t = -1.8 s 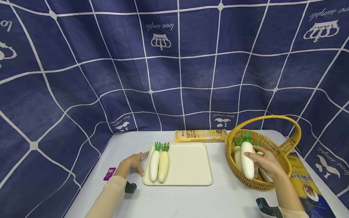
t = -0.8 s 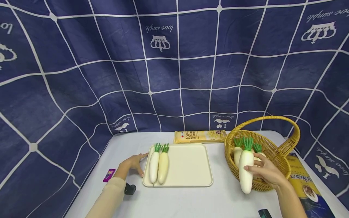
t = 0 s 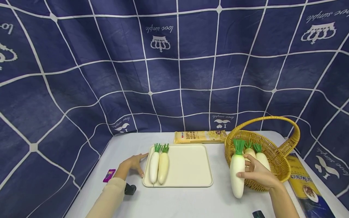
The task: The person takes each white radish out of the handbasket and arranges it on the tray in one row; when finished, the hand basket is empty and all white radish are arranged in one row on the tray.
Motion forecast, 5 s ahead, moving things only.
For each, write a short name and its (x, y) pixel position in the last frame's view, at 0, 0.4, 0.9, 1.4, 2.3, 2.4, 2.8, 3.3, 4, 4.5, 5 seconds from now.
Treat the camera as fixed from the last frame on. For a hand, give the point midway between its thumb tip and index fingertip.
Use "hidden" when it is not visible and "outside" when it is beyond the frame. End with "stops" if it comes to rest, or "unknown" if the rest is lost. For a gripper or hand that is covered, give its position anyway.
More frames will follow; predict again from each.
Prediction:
white radish with green top: (237, 172) (228, 170) (216, 167) (208, 163) (196, 160) (195, 160) (189, 160) (185, 162) (177, 166) (175, 166) (174, 166)
right hand: (240, 165) (230, 163) (217, 160) (208, 156) (196, 154) (194, 154) (188, 155) (183, 158) (175, 161) (172, 162) (171, 164)

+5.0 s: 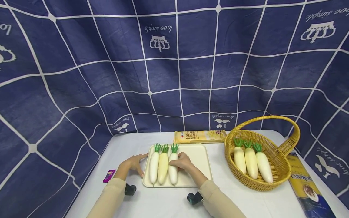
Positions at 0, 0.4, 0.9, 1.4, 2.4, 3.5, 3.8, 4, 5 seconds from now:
right hand: (171, 164) (170, 164) (171, 165) (171, 165) (172, 165) (182, 167) (189, 167) (193, 168) (236, 157)

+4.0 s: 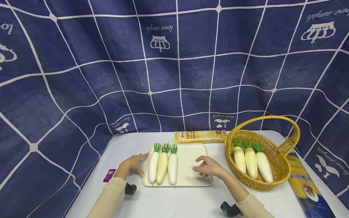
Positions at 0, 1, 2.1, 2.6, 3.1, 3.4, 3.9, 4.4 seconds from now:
right hand: (194, 168) (236, 157) (254, 148) unknown

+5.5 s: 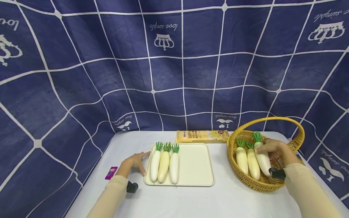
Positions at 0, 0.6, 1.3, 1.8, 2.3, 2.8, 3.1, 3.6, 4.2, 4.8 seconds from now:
white radish with green top: (262, 157) (257, 152) (260, 155) (259, 161) (260, 167) (259, 174) (257, 180) (247, 188) (230, 189) (220, 185)
right hand: (261, 152) (258, 145) (263, 148) (263, 153) (265, 158) (264, 166) (260, 170) (249, 177) (231, 178) (220, 174)

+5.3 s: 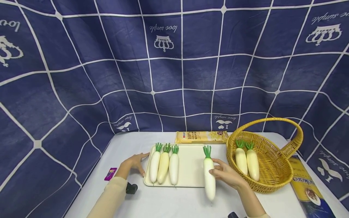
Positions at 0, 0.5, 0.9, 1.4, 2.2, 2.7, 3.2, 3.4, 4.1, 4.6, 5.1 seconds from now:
white radish with green top: (209, 176) (200, 168) (193, 164) (187, 163) (185, 164) stops
right hand: (210, 167) (201, 160) (193, 157) (187, 156) (184, 158) (184, 158) (183, 159) (183, 160) (186, 161) (193, 165) (202, 167)

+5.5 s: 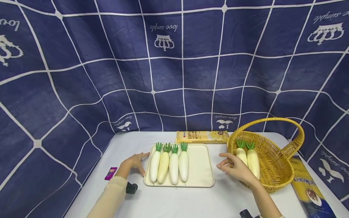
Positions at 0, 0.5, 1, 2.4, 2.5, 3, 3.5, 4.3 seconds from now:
cream-white radish with green top: (253, 163) (253, 163) (253, 163) (253, 163) (253, 163) (253, 164) (254, 164) (255, 156)
right hand: (218, 162) (238, 155) (250, 150) (254, 156) (253, 158) (252, 161) (253, 159) (255, 152)

